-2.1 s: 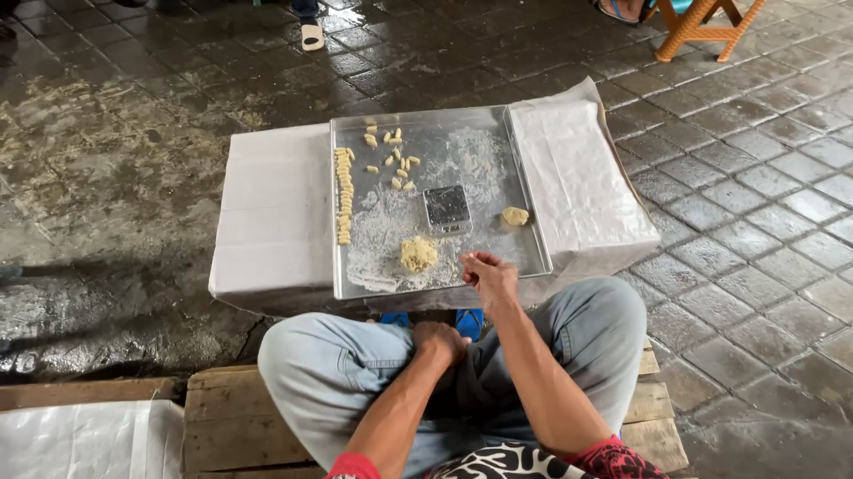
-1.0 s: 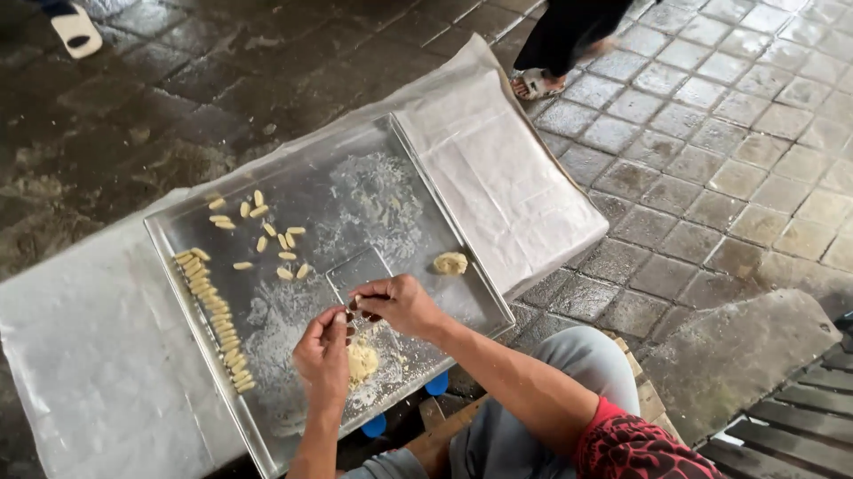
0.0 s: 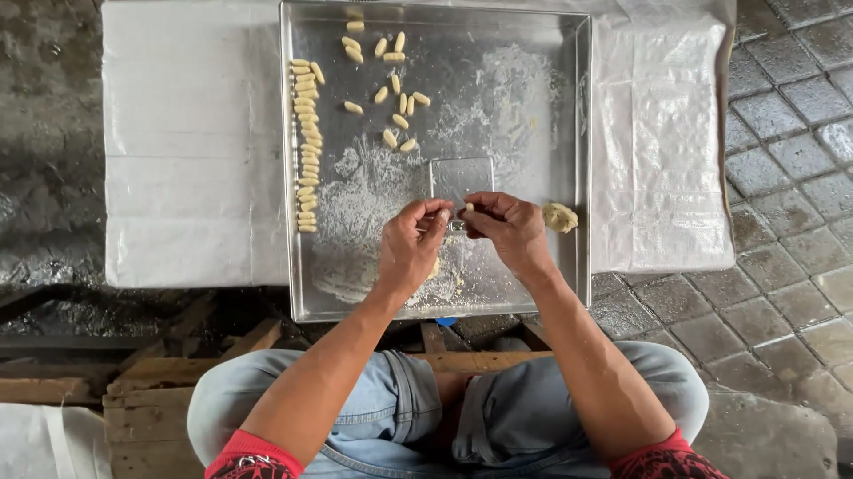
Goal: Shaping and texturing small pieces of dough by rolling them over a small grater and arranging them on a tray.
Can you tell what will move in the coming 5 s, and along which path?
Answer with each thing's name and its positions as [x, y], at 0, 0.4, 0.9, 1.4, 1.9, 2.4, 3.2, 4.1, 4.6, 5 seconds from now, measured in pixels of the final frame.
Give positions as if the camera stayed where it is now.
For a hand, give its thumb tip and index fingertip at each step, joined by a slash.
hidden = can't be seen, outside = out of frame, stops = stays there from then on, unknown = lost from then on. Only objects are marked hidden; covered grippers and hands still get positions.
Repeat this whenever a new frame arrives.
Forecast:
crumbly dough mound: [435, 267] [435, 267] [435, 267] [435, 267] [425, 266] [422, 251] [427, 259] [425, 278] stops
left hand: [444, 216]/[450, 209] [454, 221]/[457, 211] [412, 222]/[415, 219] [425, 244]/[416, 221] [416, 289]/[414, 263] [421, 275]/[419, 245] [426, 275]/[431, 250] [427, 285]/[429, 269] [435, 268]/[435, 253] [436, 226]/[440, 220]
right hand: [464, 214]/[465, 201] [450, 227]/[461, 192] [459, 228]/[463, 209] [457, 251]/[453, 238] [433, 280]/[430, 261] [431, 263]/[435, 248] [432, 268]/[441, 260] [468, 215]/[473, 209] [486, 207]/[482, 202] [470, 211]/[469, 206]

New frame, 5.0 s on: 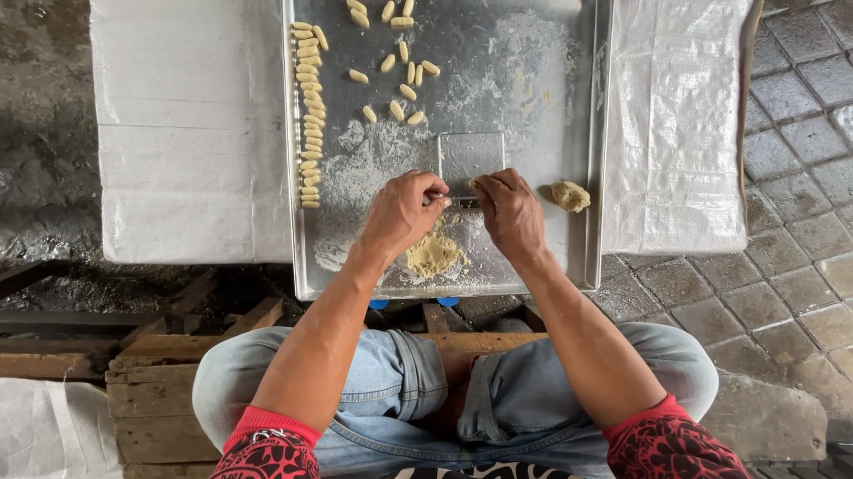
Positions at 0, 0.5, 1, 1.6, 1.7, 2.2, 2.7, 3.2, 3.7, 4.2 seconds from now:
small dough piece: [476, 184] [461, 186] [468, 187] [468, 194] [460, 193] hidden hidden hidden hidden hidden
left hand: [443, 203]/[447, 197] [455, 192]/[455, 182] [462, 192]/[463, 186] [471, 202]/[467, 183] [463, 196]/[463, 182] [480, 214]/[486, 184] [471, 206]/[481, 184] [478, 206]/[481, 190] [484, 211]/[500, 183] [478, 204]/[489, 176]
right hand: [478, 188]/[476, 182] [464, 192]/[467, 192] [465, 190]/[469, 185] [472, 191]/[475, 197] [468, 189]/[470, 192] [476, 197]/[471, 200] [467, 193]/[461, 191] [475, 190]/[463, 198] [475, 200]/[474, 199] [474, 191]/[461, 194]

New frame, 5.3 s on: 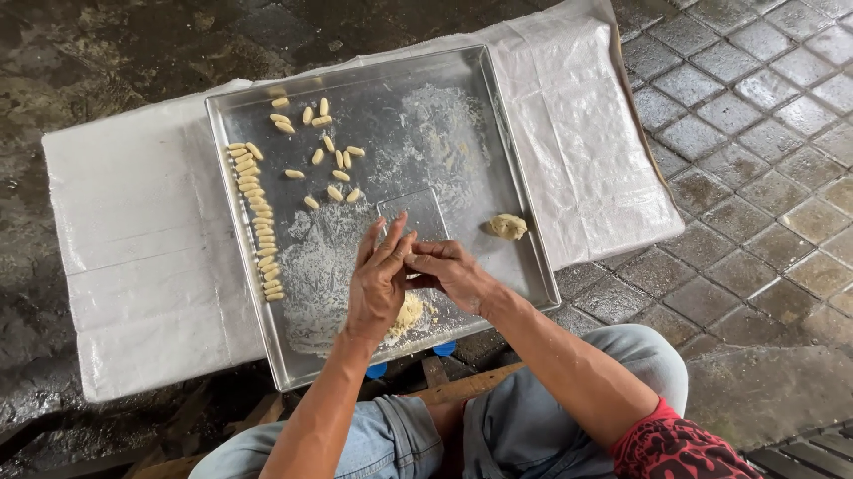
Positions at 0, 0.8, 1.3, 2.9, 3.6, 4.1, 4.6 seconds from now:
left hand: [407, 256]/[417, 235] [415, 258]/[416, 232] [417, 257]/[423, 238] [389, 217]/[404, 220] [419, 260]/[416, 241] stops
right hand: [406, 256]/[392, 255] [407, 245]/[399, 252] [414, 244]/[412, 256] [422, 251]/[406, 248] [411, 244]/[409, 258] [412, 250]/[414, 257] [413, 250]/[408, 249]

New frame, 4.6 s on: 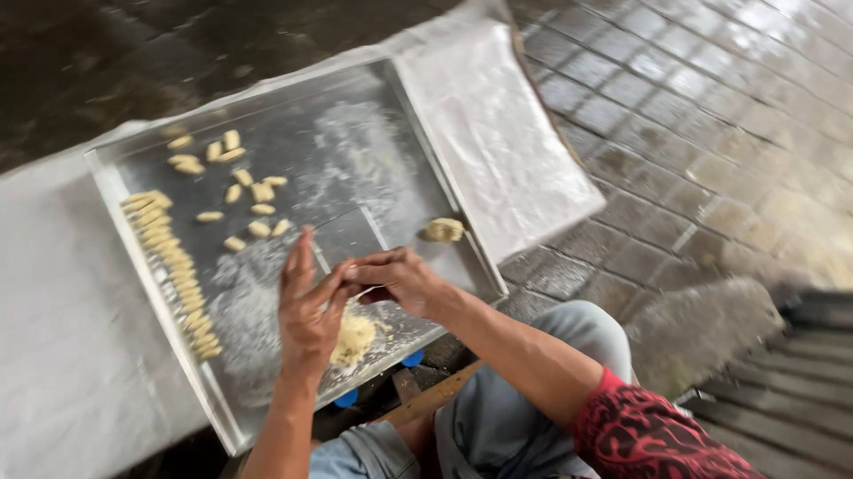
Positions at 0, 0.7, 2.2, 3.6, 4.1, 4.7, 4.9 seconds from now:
small dough piece: hidden [357, 264] [359, 245] hidden hidden hidden hidden
left hand: [350, 282]/[350, 262] [337, 275]/[320, 247] [332, 279]/[329, 259] [266, 280]/[262, 270] [317, 320]/[324, 320] [339, 341]/[344, 317] [340, 338]/[346, 329]
right hand: [347, 273]/[343, 272] [347, 270]/[352, 260] [353, 248]/[347, 241] [337, 282]/[343, 280] [354, 306]/[353, 300] [360, 347]/[364, 331] [356, 345]/[364, 329]

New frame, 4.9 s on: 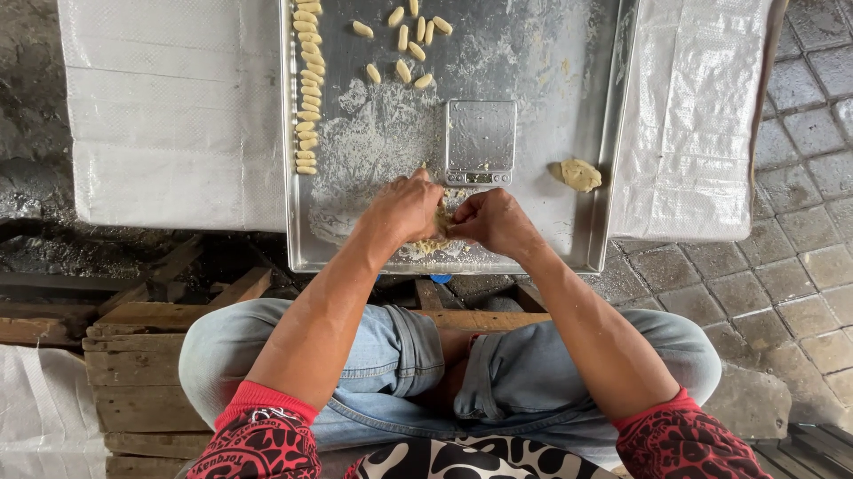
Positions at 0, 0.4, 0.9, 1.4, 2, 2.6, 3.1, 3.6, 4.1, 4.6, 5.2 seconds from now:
small dough piece: hidden hidden hidden [490, 152] [478, 159] [466, 167] [472, 163] [467, 177] [474, 169] [480, 161] [474, 167]
left hand: [425, 222]/[433, 217] [434, 227]/[429, 212] [435, 224]/[424, 207] [431, 215]/[424, 201] [401, 185]/[406, 191] [453, 174]/[455, 165] [458, 166]/[456, 159] [450, 165]/[455, 165] [470, 164]/[467, 161] [485, 163]/[473, 148] [466, 160]/[464, 161]
right hand: [443, 237]/[455, 227] [449, 229]/[454, 222] [468, 192]/[473, 180] [500, 165]/[499, 143] [490, 165]/[490, 163] [477, 173]/[472, 163] [480, 170]/[477, 159] [490, 182]/[479, 158] [476, 171]/[481, 158] [474, 165]/[481, 152] [474, 173]/[481, 155]

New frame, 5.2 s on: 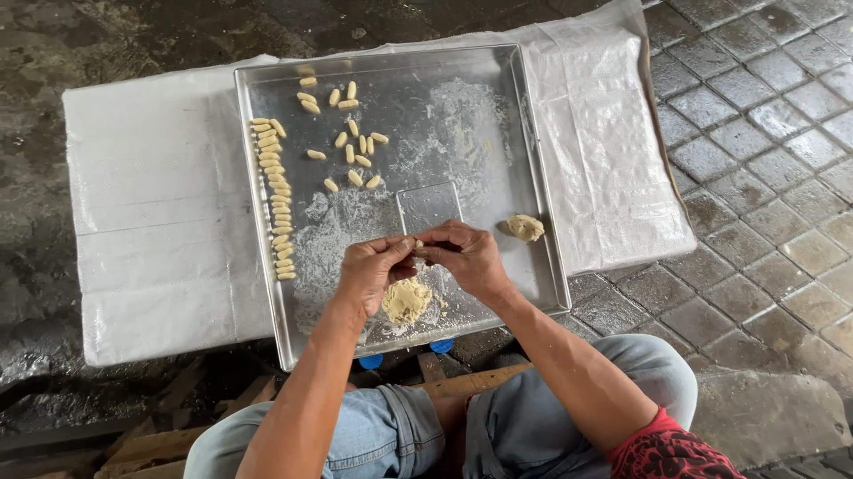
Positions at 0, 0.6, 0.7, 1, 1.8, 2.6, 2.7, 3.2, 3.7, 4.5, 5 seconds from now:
left hand: [412, 242]/[412, 242] [412, 241]/[414, 231] [414, 236]/[414, 226] [410, 236]/[408, 225] [419, 236]/[420, 235] [406, 252]/[407, 239] [411, 252]/[412, 235] [401, 244]/[404, 242] [411, 247]/[408, 241] [414, 243]/[422, 251] [422, 245]/[434, 262]
right hand: [417, 252]/[420, 236] [419, 247]/[418, 239] [425, 241]/[422, 232] [428, 236]/[423, 233] [427, 240]/[431, 231] [425, 247]/[417, 240] [427, 244]/[424, 239] [418, 253]/[423, 242] stops

